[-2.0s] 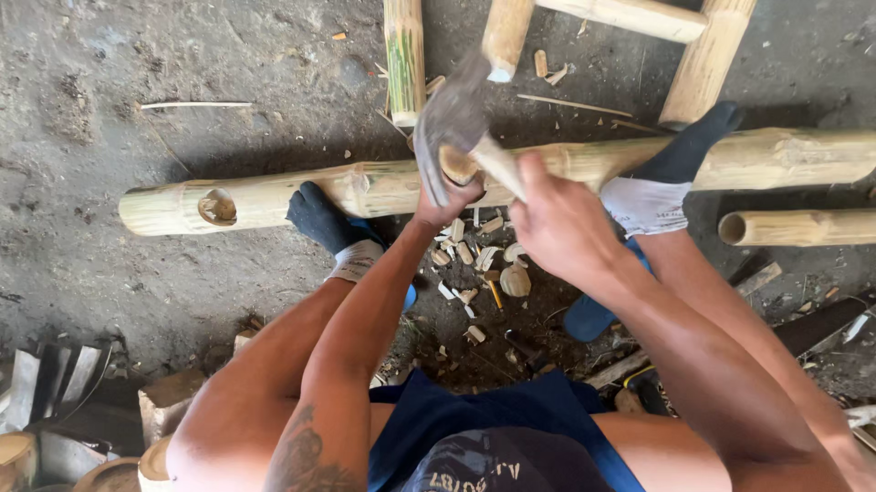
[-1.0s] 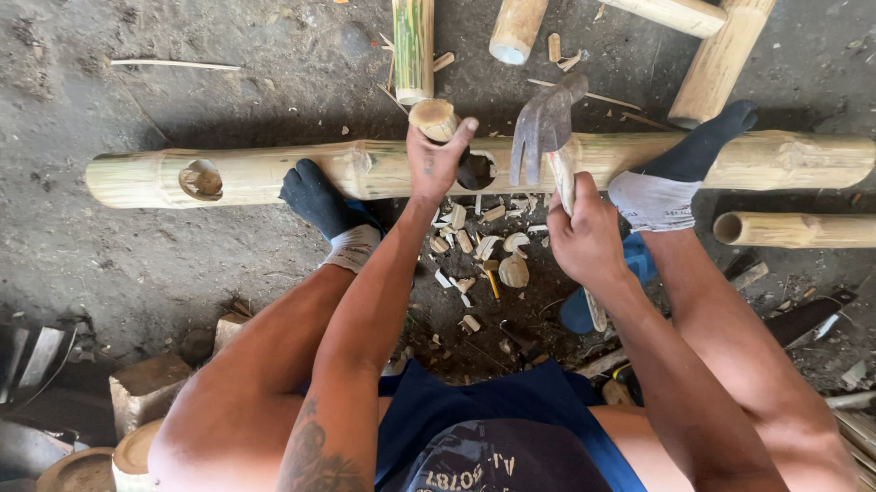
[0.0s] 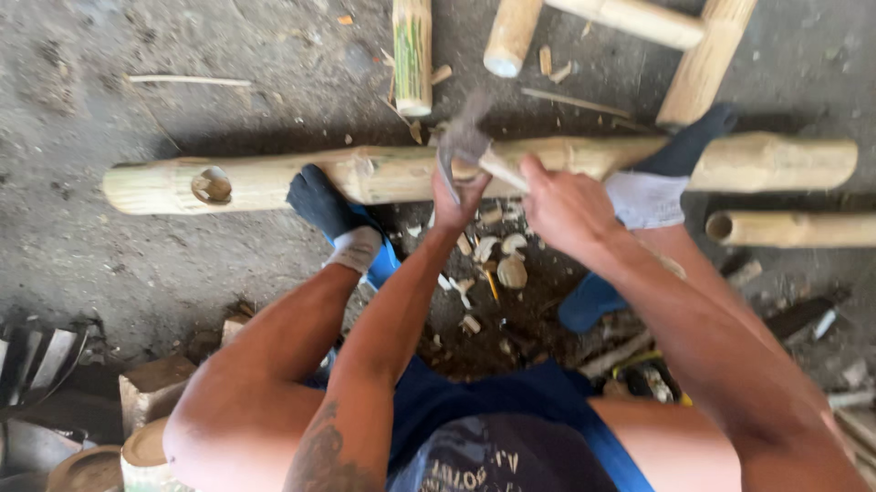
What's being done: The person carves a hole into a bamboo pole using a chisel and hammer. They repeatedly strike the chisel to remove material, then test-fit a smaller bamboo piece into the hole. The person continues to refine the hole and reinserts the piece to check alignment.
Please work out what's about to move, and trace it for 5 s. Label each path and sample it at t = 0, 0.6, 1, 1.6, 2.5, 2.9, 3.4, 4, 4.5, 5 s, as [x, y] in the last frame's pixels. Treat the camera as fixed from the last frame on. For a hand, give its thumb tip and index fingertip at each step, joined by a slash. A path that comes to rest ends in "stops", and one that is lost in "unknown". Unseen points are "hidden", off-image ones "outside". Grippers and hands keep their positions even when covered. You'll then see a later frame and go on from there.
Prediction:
claw hammer with wooden handle: [490, 161] [564, 187] [539, 220] [561, 264] [547, 235] [527, 212] [537, 254] [532, 283] [534, 296] [514, 209]
chisel with wooden handle: [463, 172] [485, 168] [491, 168] [488, 231] [488, 196] [484, 178] [491, 217] [475, 223] [478, 208] [477, 185]
left hand: [488, 162]/[470, 141] [504, 167]/[492, 149] [509, 166]/[480, 147] [493, 267]/[524, 239] [504, 229]/[506, 187] [505, 207]/[502, 173] [496, 264]/[526, 239] [472, 255]/[495, 219] [480, 232]/[496, 197] [493, 219]/[505, 178]
right hand: [535, 192]/[530, 172] [576, 223]/[586, 194] [544, 245]/[550, 234] [550, 280]/[569, 262] [547, 250]/[552, 247] [537, 238]/[533, 230] [543, 276]/[550, 283] [531, 297]/[543, 293] [514, 264]/[522, 257] [524, 224]/[531, 218]

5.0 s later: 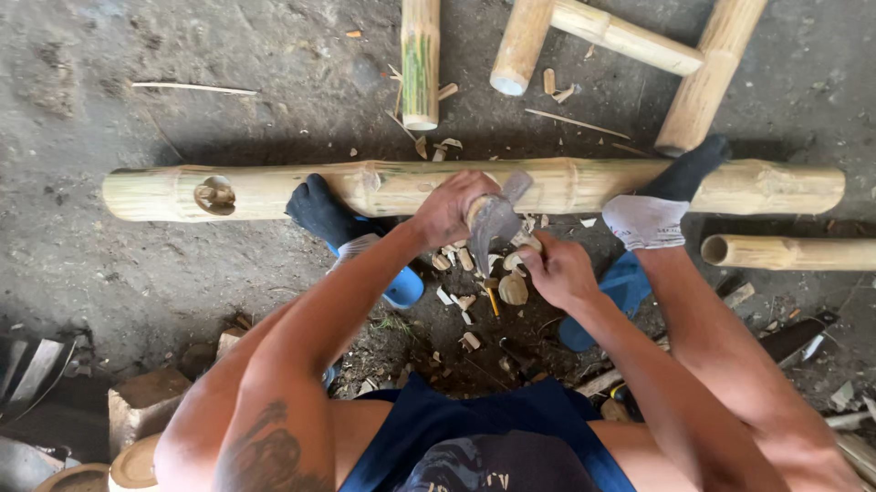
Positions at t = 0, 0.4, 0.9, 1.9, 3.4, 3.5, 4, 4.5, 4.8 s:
claw hammer with wooden handle: [512, 232] [504, 232] [576, 252] [520, 323] [537, 259] [535, 285] [530, 324] [526, 356] [526, 352]
chisel with wooden handle: [476, 208] [475, 205] [504, 151] [487, 245] [494, 215] [495, 229] [507, 242] stops
left hand: [491, 240]/[504, 201] [495, 234]/[497, 197] [522, 173]/[513, 133] [478, 267]/[502, 253] [500, 230]/[526, 216] [495, 248]/[519, 236] [496, 257]/[529, 243] [486, 271]/[525, 252] [489, 270]/[523, 255]
right hand: [522, 248]/[529, 242] [512, 249]/[522, 250] [574, 267]/[583, 282] [526, 341]/[553, 329] [540, 276]/[559, 280] [542, 299]/[559, 296] [531, 336]/[552, 323] [522, 370]/[546, 339] [520, 369]/[546, 341]

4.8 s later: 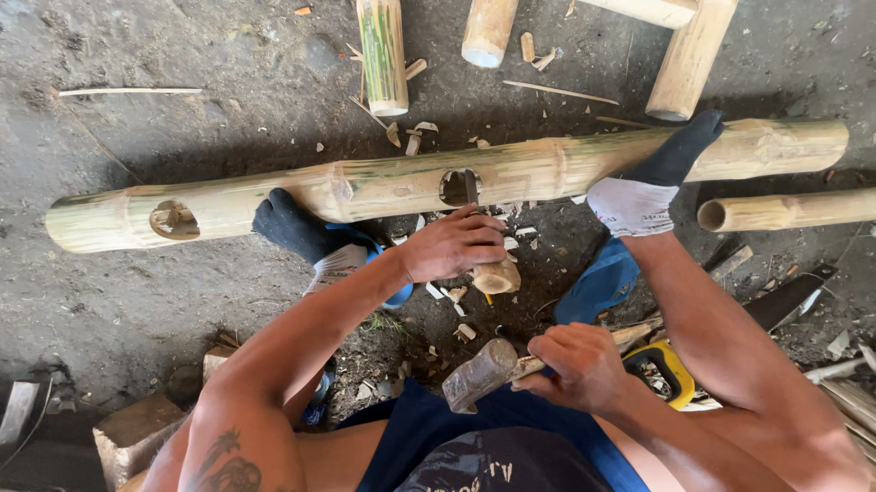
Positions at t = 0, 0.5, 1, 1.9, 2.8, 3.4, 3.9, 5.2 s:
claw hammer with wooden handle: [517, 368] [517, 366] [536, 344] [535, 259] [562, 308] [544, 259] [595, 183] [576, 200]
chisel with wooden handle: [487, 246] [486, 241] [492, 238] [478, 227] [510, 235] [496, 219] [483, 158] [405, 120]
left hand: [474, 270]/[508, 255] [472, 269]/[501, 246] [479, 267]/[508, 241] [475, 257]/[507, 236] [513, 265]/[546, 237] [501, 247]/[531, 221] [496, 184]/[506, 155] [428, 127]/[407, 99]
right hand: [513, 387]/[538, 354] [515, 386]/[539, 351] [526, 349]/[549, 324] [538, 276]/[551, 272] [559, 326]/[574, 321] [537, 273]/[545, 263] [590, 218]/[580, 198] [579, 223]/[567, 236]

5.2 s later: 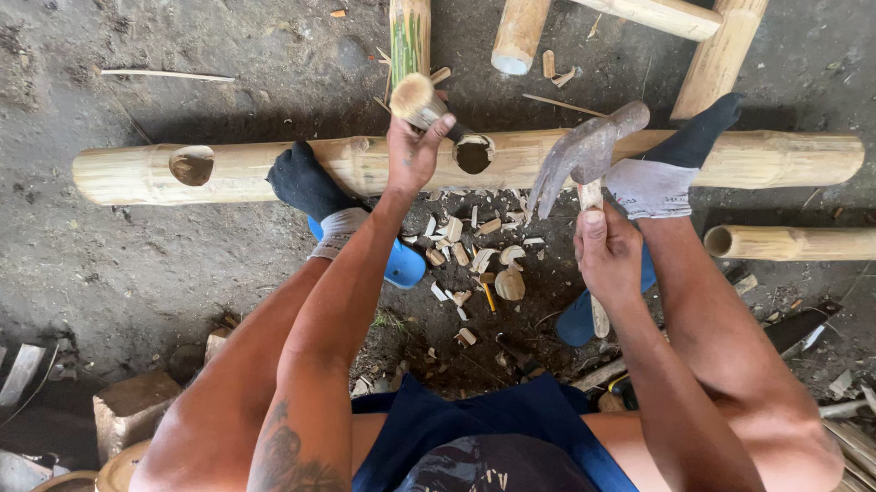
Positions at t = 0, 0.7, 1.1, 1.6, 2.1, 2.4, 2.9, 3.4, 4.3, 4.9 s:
claw hammer with wooden handle: [589, 189] [474, 133] [559, 66] [579, 56] [573, 130] [587, 132] [571, 123] [527, 100] [561, 32] [572, 120]
chisel with wooden handle: [431, 113] [437, 141] [470, 118] [493, 107] [449, 124] [470, 107] [479, 116] [494, 117] [502, 96] [454, 152]
left hand: [452, 122]/[435, 94] [467, 143]/[454, 118] [491, 127]/[488, 94] [505, 129]/[500, 84] [465, 145]/[454, 114] [482, 128]/[474, 82] [484, 136]/[482, 96] [504, 132]/[495, 105] [502, 118]/[496, 79] [476, 171]/[472, 142]
right hand: [591, 209]/[578, 226] [490, 146]/[519, 147] [560, 110]/[556, 99] [545, 97]/[555, 112] [580, 156]/[594, 176] [594, 157]/[606, 180] [577, 159]/[591, 167] [540, 128]/[559, 129] [589, 40]/[583, 33] [576, 142]/[586, 161]

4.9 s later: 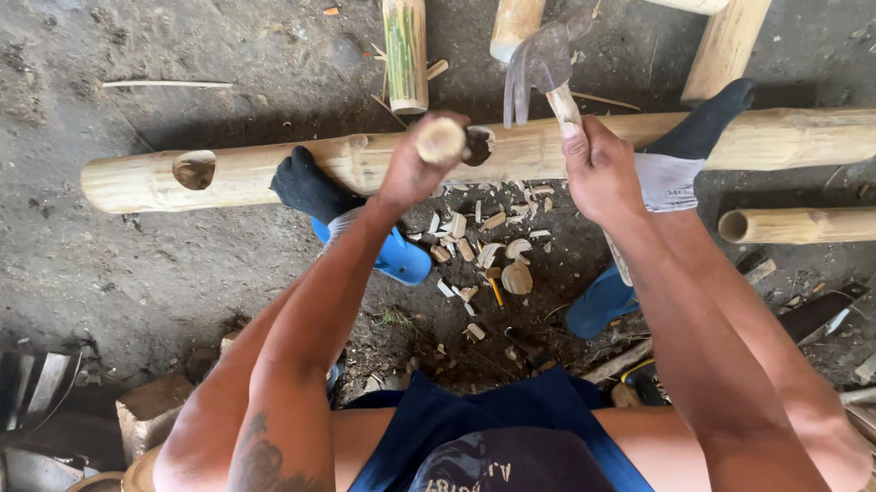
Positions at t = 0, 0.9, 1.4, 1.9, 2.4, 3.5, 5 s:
claw hammer with wooden handle: [561, 102] [549, 100] [515, 79] [500, 84] [571, 65] [548, 245] [561, 254]
chisel with wooden handle: [445, 142] [457, 107] [455, 99] [468, 99] [466, 113] [484, 263] [475, 256]
ladder-shaped bamboo frame: [684, 4] [684, 4] [684, 4] [684, 4] [684, 4] [684, 4] outside
left hand: [468, 160]/[462, 131] [477, 124]/[472, 88] [477, 109]/[479, 79] [486, 118]/[479, 83] [481, 137]/[476, 109] [486, 267]/[504, 258] [518, 46]/outside
right hand: [566, 124]/[578, 144] [559, 132]/[575, 139] [530, 106]/[545, 98] [504, 106]/[530, 115] [577, 108]/[574, 102] [553, 230]/[559, 232] [681, 91]/[667, 63]

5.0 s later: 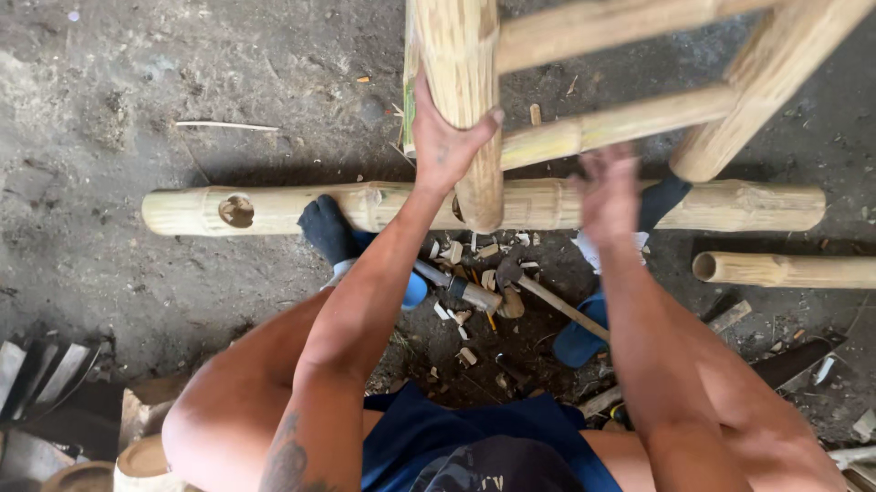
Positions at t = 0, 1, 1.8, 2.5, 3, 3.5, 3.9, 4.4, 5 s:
ladder-shaped bamboo frame: [616, 61] [644, 151] [665, 129] [652, 126] [651, 129] [669, 136] [695, 129] [684, 132] [668, 144]
left hand: [495, 115]/[436, 60] [503, 183]/[437, 92] [530, 131]/[484, 33] [524, 129]/[475, 29] [522, 143]/[468, 43] [526, 157]/[467, 57] [520, 146]/[475, 73] [508, 147]/[471, 82] [531, 141]/[451, 43]
right hand: [627, 155]/[621, 135] [664, 162]/[641, 147] [670, 161]/[647, 153] [665, 157]/[647, 152] [668, 158]/[652, 154] [628, 191]/[606, 194] [456, 354]/[451, 343] [510, 291]/[500, 276] [536, 312]/[545, 291]

